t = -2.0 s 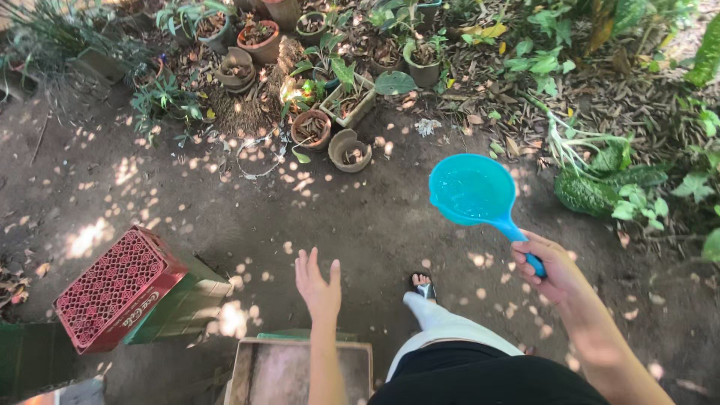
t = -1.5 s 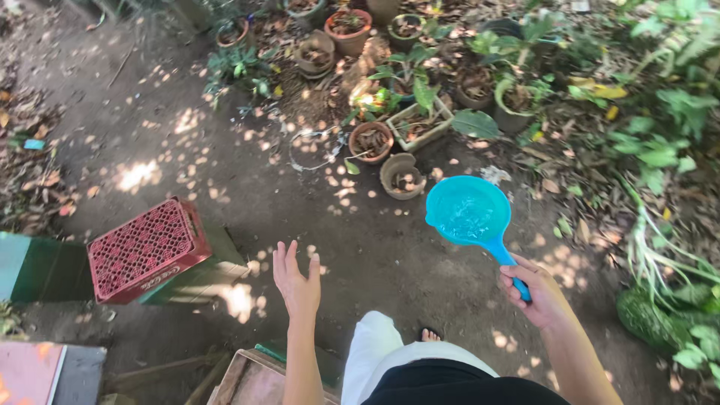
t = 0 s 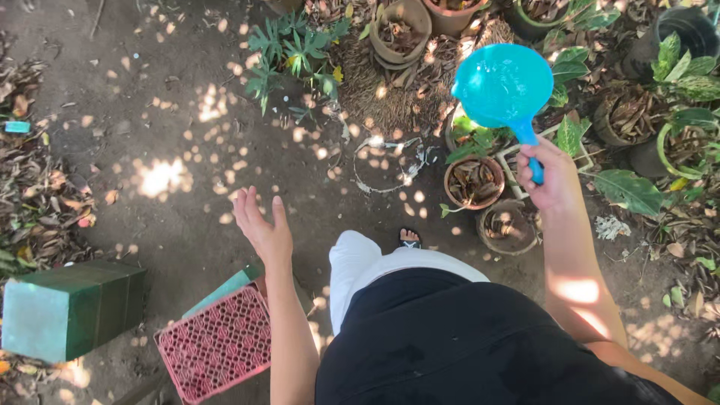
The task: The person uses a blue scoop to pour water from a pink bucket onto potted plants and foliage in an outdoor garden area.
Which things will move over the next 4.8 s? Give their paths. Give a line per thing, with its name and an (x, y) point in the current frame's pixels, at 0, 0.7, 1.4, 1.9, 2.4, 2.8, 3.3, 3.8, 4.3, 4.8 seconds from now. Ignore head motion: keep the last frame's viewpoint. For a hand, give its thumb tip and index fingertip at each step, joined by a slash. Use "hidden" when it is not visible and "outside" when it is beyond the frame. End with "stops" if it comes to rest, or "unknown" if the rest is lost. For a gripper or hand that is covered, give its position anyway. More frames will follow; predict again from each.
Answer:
blue plastic scoop: (505, 91) (495, 35) outside outside outside outside outside outside outside outside
left hand: (279, 204)/(254, 192) (229, 29)/(208, 9) outside outside outside outside outside outside outside outside
right hand: (528, 150)/(523, 141) (495, 88)/(497, 83) outside unknown

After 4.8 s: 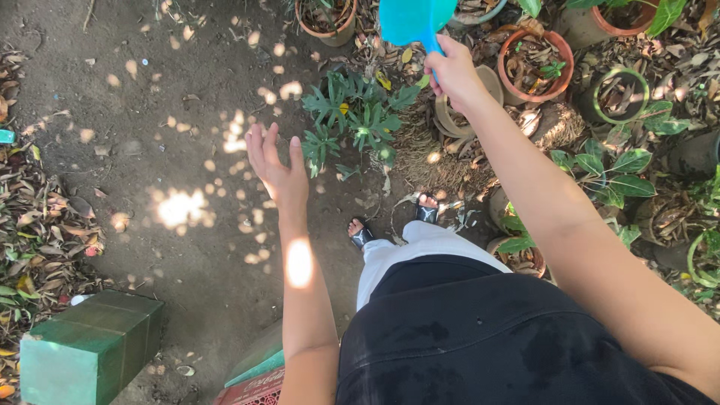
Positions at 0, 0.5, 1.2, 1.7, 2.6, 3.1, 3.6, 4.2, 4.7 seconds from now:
blue plastic scoop: (417, 17) (398, 11) (617, 222) outside outside outside outside outside outside
left hand: (296, 141)/(275, 126) (276, 151)/(258, 135) (420, 173)/(416, 150) (652, 348)/(666, 328) outside outside outside outside outside
right hand: (429, 59)/(423, 51) (411, 47)/(409, 43) (595, 278)/(586, 278) outside outside outside outside outside outside

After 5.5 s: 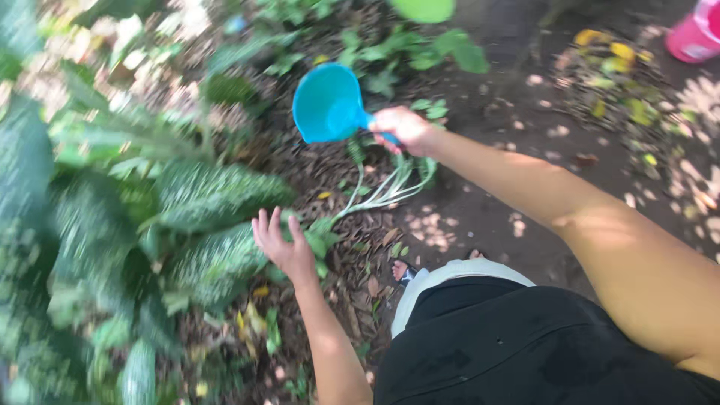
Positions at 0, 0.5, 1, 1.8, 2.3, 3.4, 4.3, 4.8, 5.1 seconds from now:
blue plastic scoop: (332, 106) (576, 123) outside outside outside outside outside outside outside
pink bucket with wire handle: (698, 34) (698, 34) (698, 34) (698, 34) (698, 34) (698, 34) (698, 34) (698, 34) (719, 25)
left hand: (294, 218)/(278, 210) (463, 143)/(455, 127) (635, 75)/(632, 52) outside outside outside outside/(698, 33) (679, 53)/(674, 60) outside/(717, 30)
right hand: (371, 126)/(378, 135) (601, 155)/(594, 160) outside outside outside outside outside outside outside

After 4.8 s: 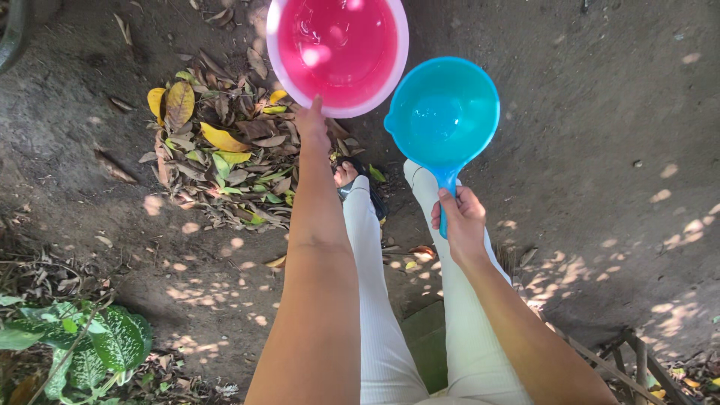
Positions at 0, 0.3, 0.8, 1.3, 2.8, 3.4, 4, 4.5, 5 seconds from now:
blue plastic scoop: (444, 118) (457, 116) (482, 92) (292, 286) outside outside outside outside outside
pink bucket with wire handle: (338, 47) (353, 25) (339, 63) (293, 281) outside outside outside outside outside
left hand: (317, 93)/(319, 101) (335, 69)/(333, 74) (329, 106)/(325, 109) (272, 376)/(281, 359) outside outside outside outside outside
right hand: (443, 190)/(441, 196) (451, 190)/(449, 196) (477, 190)/(477, 189) (398, 272)/(401, 243) outside outside outside outside outside

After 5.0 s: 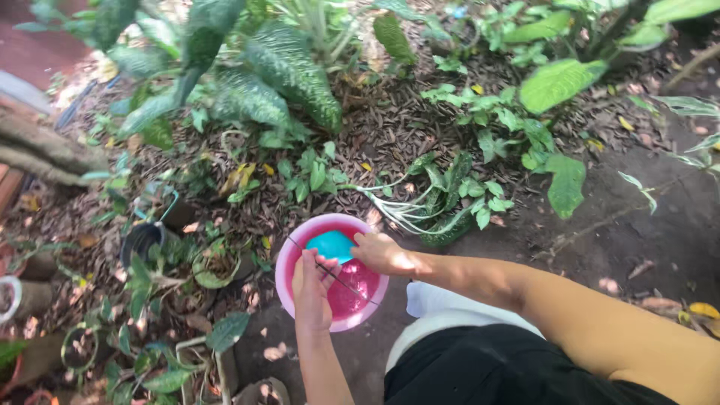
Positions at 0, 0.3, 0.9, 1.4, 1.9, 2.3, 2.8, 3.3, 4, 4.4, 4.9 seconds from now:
blue plastic scoop: (332, 246) (356, 218) (369, 154) (347, 79) outside outside outside outside outside outside outside
pink bucket with wire handle: (333, 272) (347, 209) (373, 122) (320, 42) outside outside outside outside outside stops
left hand: (305, 256)/(317, 252) (319, 195)/(331, 197) (344, 98)/(356, 110) (311, 13)/(324, 29) outside outside outside outside outside outside outside
right hand: (365, 261)/(361, 256) (379, 230)/(381, 229) (391, 164)/(398, 163) (368, 98)/(374, 98) (350, 14)/(354, 18) outside outside outside outside outside outside

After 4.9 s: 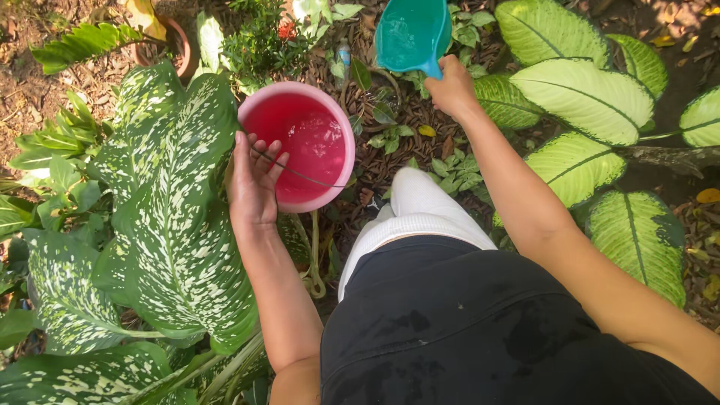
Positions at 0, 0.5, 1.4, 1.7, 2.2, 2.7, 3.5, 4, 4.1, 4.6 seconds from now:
blue plastic scoop: (414, 36) (418, 16) outside outside outside outside outside outside outside (230, 97)
pink bucket with wire handle: (294, 146) (271, 136) (223, 141) (228, 143) (224, 143) (211, 150) (207, 150) (212, 155) (219, 159) (251, 168)
left hand: (237, 138)/(254, 136) (205, 132)/(227, 132) (123, 185)/(167, 163) (134, 181)/(175, 163) (146, 186)/(180, 163) (148, 189)/(178, 161) (157, 194)/(186, 170) (159, 189)/(186, 166) (165, 190)/(193, 168) (173, 175)/(207, 156)
right hand: (430, 81)/(440, 69) (435, 63)/(442, 53) outside outside outside outside outside outside outside (309, 66)/(290, 65)

